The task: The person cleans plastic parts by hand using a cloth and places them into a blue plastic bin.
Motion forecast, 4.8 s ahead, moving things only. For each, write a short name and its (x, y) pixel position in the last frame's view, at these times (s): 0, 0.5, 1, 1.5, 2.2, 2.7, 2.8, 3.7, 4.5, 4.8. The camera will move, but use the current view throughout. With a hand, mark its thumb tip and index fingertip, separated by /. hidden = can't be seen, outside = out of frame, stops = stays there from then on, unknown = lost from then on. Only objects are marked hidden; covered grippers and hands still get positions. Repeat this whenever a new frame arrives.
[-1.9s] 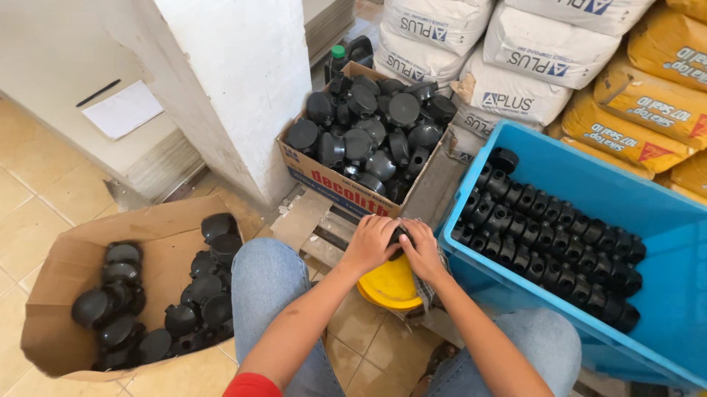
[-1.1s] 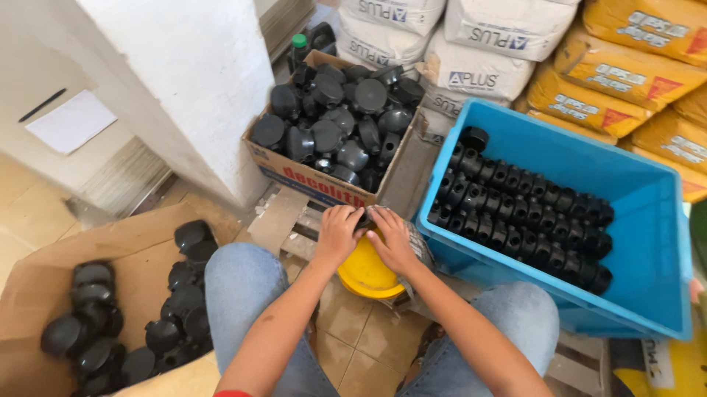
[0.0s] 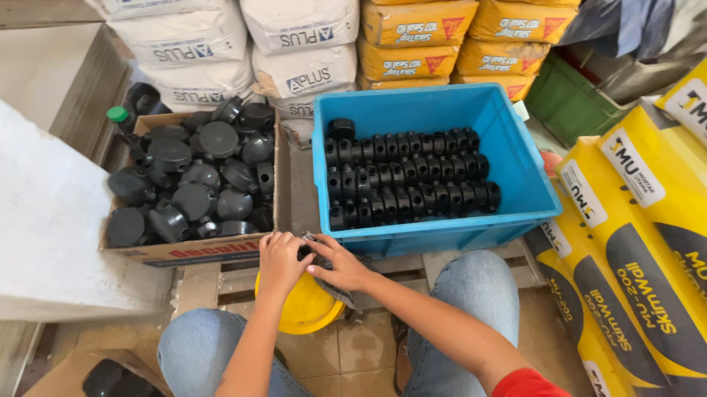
round black plastic part: (304, 253) (310, 249) (307, 249) (297, 251) (265, 269) (274, 263) (270, 265) (279, 259) stops
gray checkered cloth: (334, 281) (338, 282) (337, 283) (347, 279) (327, 260) (332, 261) (326, 260) (336, 259) (332, 258) (328, 261)
left hand: (313, 255)/(302, 247) (317, 252)/(307, 244) (314, 253)/(306, 244) (306, 257)/(297, 248) (278, 273)/(267, 263) (277, 274)/(266, 262) (276, 275)/(267, 262) (278, 271)/(271, 259) stops
right hand: (307, 270)/(304, 240) (310, 266)/(310, 237) (307, 268)/(307, 238) (298, 273)/(297, 241) (279, 289)/(273, 259) (282, 280)/(278, 253) (280, 290)/(272, 259) (284, 271)/(283, 249) (283, 272)/(280, 249) (282, 285)/(278, 255)

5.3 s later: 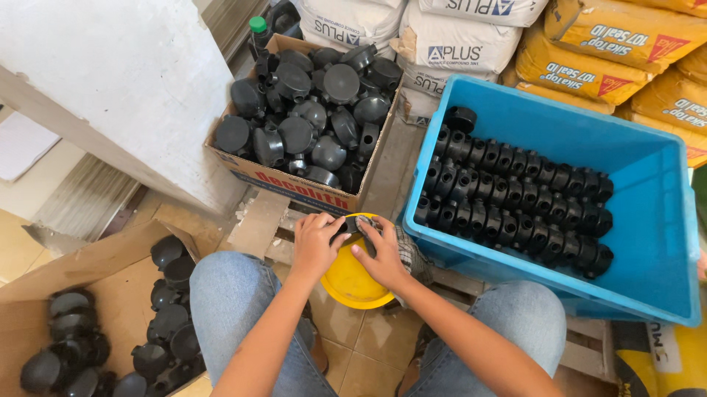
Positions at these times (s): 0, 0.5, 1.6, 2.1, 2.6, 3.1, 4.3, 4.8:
left hand: (346, 237)/(344, 222) (347, 235)/(347, 220) (343, 236)/(341, 220) (342, 237)/(342, 222) (345, 237)/(344, 220) (348, 236)/(345, 220) (358, 244)/(356, 231) (360, 267)/(331, 220)
right hand: (352, 246)/(358, 220) (352, 242)/(359, 216) (346, 252)/(356, 218) (344, 252)/(354, 220) (341, 260)/(349, 224) (344, 251)/(352, 220) (352, 252)/(354, 223) (354, 274)/(358, 246)

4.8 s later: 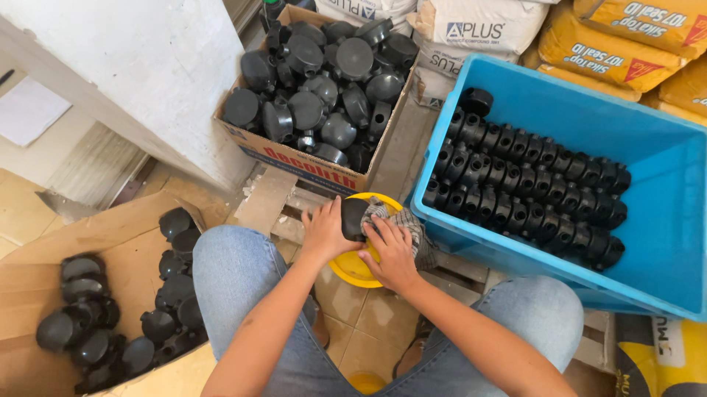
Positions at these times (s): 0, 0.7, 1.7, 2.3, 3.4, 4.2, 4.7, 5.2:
round black plastic part: (353, 218) (356, 223) (358, 220) (357, 220) (358, 221) (359, 219) (355, 206) (356, 204)
left hand: (365, 246)/(337, 198) (356, 250)/(343, 206) (360, 247)/(345, 203) (359, 247)/(345, 203) (359, 247)/(347, 203) (360, 244)/(350, 200) (361, 232)/(344, 186) (360, 235)/(345, 186)
right hand: (358, 252)/(363, 225) (349, 252)/(362, 217) (354, 265)/(362, 221) (354, 259)/(362, 213) (349, 262)/(356, 209) (354, 268)/(357, 214) (349, 249)/(356, 199) (353, 244)/(358, 196)

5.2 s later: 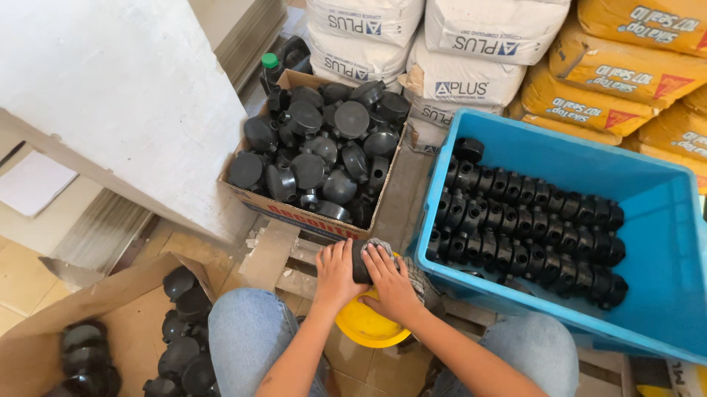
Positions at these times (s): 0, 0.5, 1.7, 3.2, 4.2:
gray checkered cloth: (409, 272) (412, 276) (419, 285) stops
right hand: (361, 302)/(363, 253) (361, 304)/(363, 254) (362, 314)/(365, 265) (365, 320)/(365, 267) (354, 308)/(360, 257)

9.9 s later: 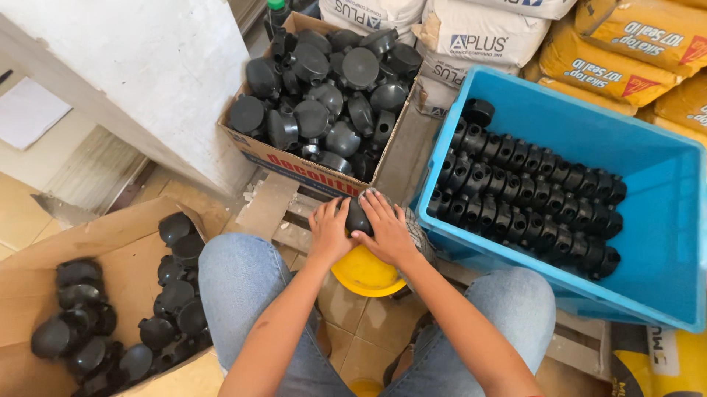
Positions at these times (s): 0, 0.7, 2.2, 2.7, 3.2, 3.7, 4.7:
left hand: (359, 237)/(348, 200) (355, 242)/(344, 198) (362, 241)/(345, 197) (360, 237)/(345, 195) (363, 231)/(357, 196) (366, 227)/(360, 196) (367, 232)/(372, 208)
right hand: (351, 234)/(360, 200) (341, 251)/(346, 213) (351, 239)/(360, 205) (345, 239)/(353, 203) (355, 235)/(365, 197) (359, 226)/(366, 194) (353, 239)/(363, 199)

